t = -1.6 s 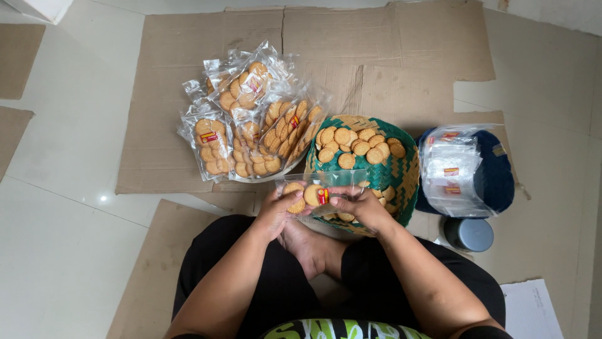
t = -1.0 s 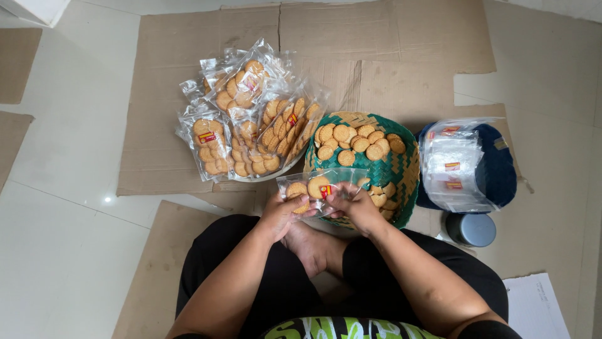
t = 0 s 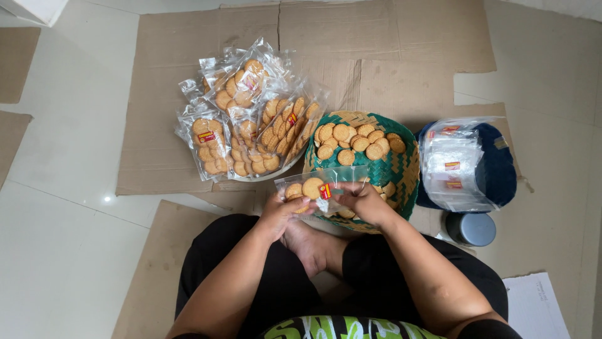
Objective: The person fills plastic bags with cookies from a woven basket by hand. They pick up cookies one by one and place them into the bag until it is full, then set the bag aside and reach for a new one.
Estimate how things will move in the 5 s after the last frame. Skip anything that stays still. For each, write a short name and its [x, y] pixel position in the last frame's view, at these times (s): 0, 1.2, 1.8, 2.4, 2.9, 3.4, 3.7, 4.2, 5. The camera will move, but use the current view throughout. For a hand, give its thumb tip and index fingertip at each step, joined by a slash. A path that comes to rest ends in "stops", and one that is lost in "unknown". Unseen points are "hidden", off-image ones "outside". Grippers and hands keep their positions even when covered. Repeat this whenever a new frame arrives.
clear plastic cookie bag with red label: [321, 190] [284, 165] [288, 166] [299, 177] [305, 185] [307, 191] [308, 190] [315, 193] [303, 186]
round golden cookie: hidden hidden [377, 169] [362, 156] [353, 165] [326, 196] [321, 197] [312, 200] [293, 196]
left hand: [309, 200]/[304, 190] [268, 175]/[269, 176] [271, 174]/[272, 176] [282, 182]/[281, 182] [288, 188]/[286, 186] [293, 190]/[291, 188] [294, 191]/[293, 188] [301, 194]/[298, 188] [287, 186]/[285, 178]
right hand: [336, 200]/[330, 189] [328, 180]/[341, 166] [384, 170]/[387, 163] [369, 161]/[378, 149] [358, 167]/[363, 155] [330, 200]/[326, 179] [331, 200]/[330, 187] [334, 203]/[329, 191] [353, 170]/[345, 166]

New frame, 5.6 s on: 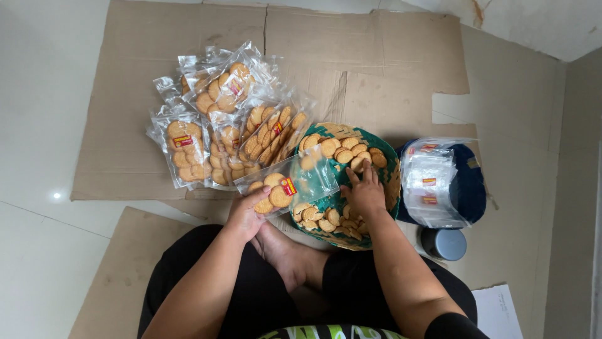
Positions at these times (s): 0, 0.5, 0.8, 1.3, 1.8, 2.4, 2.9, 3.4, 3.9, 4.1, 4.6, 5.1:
clear plastic cookie bag with red label: [288, 185] [291, 185] [297, 193] [301, 192] [302, 193] [297, 197] [306, 208] [311, 206] [291, 182] [281, 170] [280, 174] [283, 177]
round golden cookie: [280, 196] [285, 196] [289, 202] [292, 200] [293, 202] [289, 204] hidden hidden hidden hidden hidden hidden
round golden cookie: [359, 165] [365, 175] [355, 181] [354, 178] [353, 180] [330, 198] [320, 213] [313, 199] hidden hidden hidden hidden
round golden cookie: hidden hidden hidden hidden hidden hidden hidden hidden hidden hidden [355, 152] [342, 162]
left hand: [272, 186]/[269, 184] [275, 185]/[274, 185] [281, 187]/[280, 186] [284, 187]/[284, 185] [287, 188]/[287, 187] [282, 189]/[282, 188] [293, 207]/[292, 189] [297, 207]/[295, 193] [276, 188]/[275, 185] [267, 178]/[265, 176] stops
right hand: [340, 185]/[348, 168] [369, 178]/[371, 174] [361, 185]/[368, 177] [359, 180]/[363, 171] [360, 177]/[365, 171] [338, 206]/[339, 186] [336, 221]/[330, 218] [332, 213]/[324, 200] [364, 175]/[361, 168] [354, 186]/[359, 176] [347, 168]/[353, 157] [343, 174]/[352, 168]

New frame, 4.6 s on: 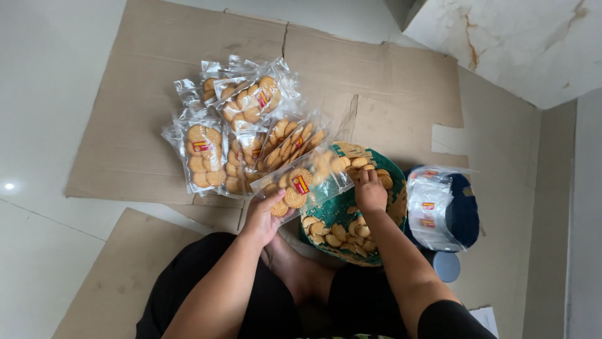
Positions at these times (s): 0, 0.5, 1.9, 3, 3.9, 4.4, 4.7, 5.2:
clear plastic cookie bag with red label: [300, 183] [301, 186] [326, 206] [323, 213] [328, 218] [341, 237] [347, 233] [352, 230]
round golden cookie: [365, 168] [352, 175] [357, 212] [341, 219] [336, 226] hidden hidden hidden
left hand: [286, 188]/[283, 187] [288, 189]/[283, 188] [313, 205]/[306, 195] [316, 213]/[309, 198] [320, 216]/[313, 202] [335, 256]/[327, 234] [333, 247]/[328, 234] [332, 243]/[336, 223]
right hand: [356, 182]/[363, 172] [352, 188]/[361, 183] [361, 216]/[358, 198] [345, 227]/[342, 207] [346, 228]/[346, 221] [361, 226]/[360, 227] [368, 231]/[365, 228] [376, 226]/[378, 218]

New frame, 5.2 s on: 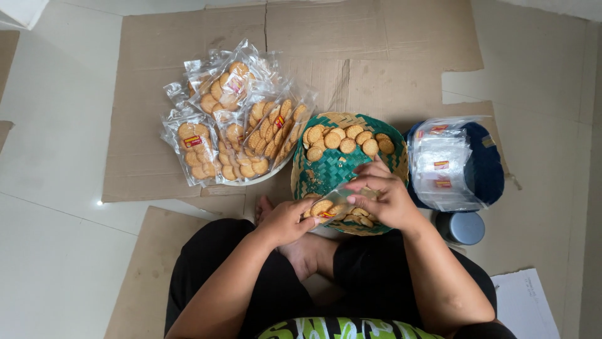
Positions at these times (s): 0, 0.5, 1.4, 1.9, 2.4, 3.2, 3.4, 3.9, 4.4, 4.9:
clear plastic cookie bag with red label: [330, 207] [333, 212] [317, 204] [296, 192] [282, 186] [311, 205] [317, 209] [315, 212] stops
round golden cookie: hidden hidden hidden hidden [385, 152] [371, 154] [354, 161] [339, 178] [339, 179] [334, 200]
left hand: [315, 223]/[320, 202] [321, 230]/[330, 210] [314, 214]/[317, 204] [294, 203]/[296, 187] [281, 190]/[284, 179] [309, 211]/[309, 203] [315, 217]/[314, 209] [315, 221]/[314, 211] [315, 227]/[312, 215] [314, 225]/[314, 206]
right hand: [348, 201]/[349, 191] [344, 230]/[337, 221] [361, 176]/[357, 171] [360, 193]/[362, 184] [369, 172]/[378, 154] [372, 163]/[374, 161] [357, 165]/[368, 151] [342, 181]/[344, 166] [343, 178]/[340, 168] [335, 198]/[333, 195]

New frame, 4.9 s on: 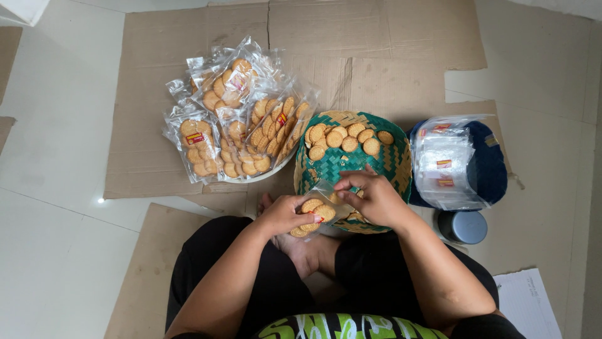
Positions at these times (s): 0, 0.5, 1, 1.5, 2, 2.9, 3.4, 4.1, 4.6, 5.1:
clear plastic cookie bag with red label: [317, 212] [317, 214] [316, 218] [314, 221] [325, 218] [321, 231] [325, 222] [328, 220] [334, 213] [346, 220]
round golden cookie: [339, 197] [339, 203] [336, 207] [329, 210] [342, 209] hidden hidden hidden hidden hidden
left hand: [318, 222]/[318, 204] [318, 225]/[318, 206] [319, 226]/[318, 211] [317, 227]/[317, 209] [325, 225]/[326, 214] [333, 233]/[337, 216] [322, 203]/[332, 203] [329, 196]/[331, 197] [324, 189]/[329, 188] [331, 200]/[334, 193]
right hand: [340, 194]/[338, 192] [338, 209]/[333, 199] [339, 212]/[336, 203] [337, 212]/[337, 204] [357, 213]/[352, 210] [342, 224]/[341, 215] [337, 201]/[344, 182] [337, 195]/[338, 197] [344, 187]/[337, 190] [339, 195]/[340, 191]

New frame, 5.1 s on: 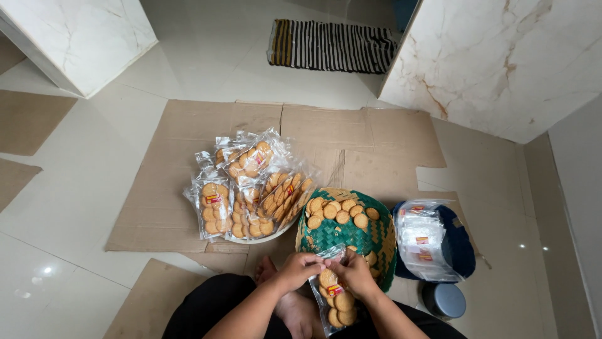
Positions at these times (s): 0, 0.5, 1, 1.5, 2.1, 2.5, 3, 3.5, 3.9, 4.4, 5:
clear plastic cookie bag with red label: [335, 290] [331, 283] [331, 282] [331, 279] [332, 278] [335, 278] [326, 279] [286, 248] [239, 182] [255, 159] [282, 183]
left hand: [321, 268]/[323, 262] [316, 255]/[321, 255] [317, 254]/[323, 253] [317, 256]/[319, 254] [320, 260]/[319, 261] [324, 261]/[321, 259] [315, 257]/[315, 254] [270, 224]/[269, 225] [213, 201]/[216, 202] [236, 184]/[232, 183] [259, 200]/[256, 199]
right hand: [328, 263]/[329, 260] [342, 247]/[335, 254] [338, 252]/[332, 253] [342, 247]/[335, 249] [341, 245]/[332, 250] [324, 252]/[331, 249] [324, 253]/[331, 255] [361, 236]/[358, 238] [352, 251]/[355, 251] [354, 264]/[353, 250] [355, 268]/[353, 263]

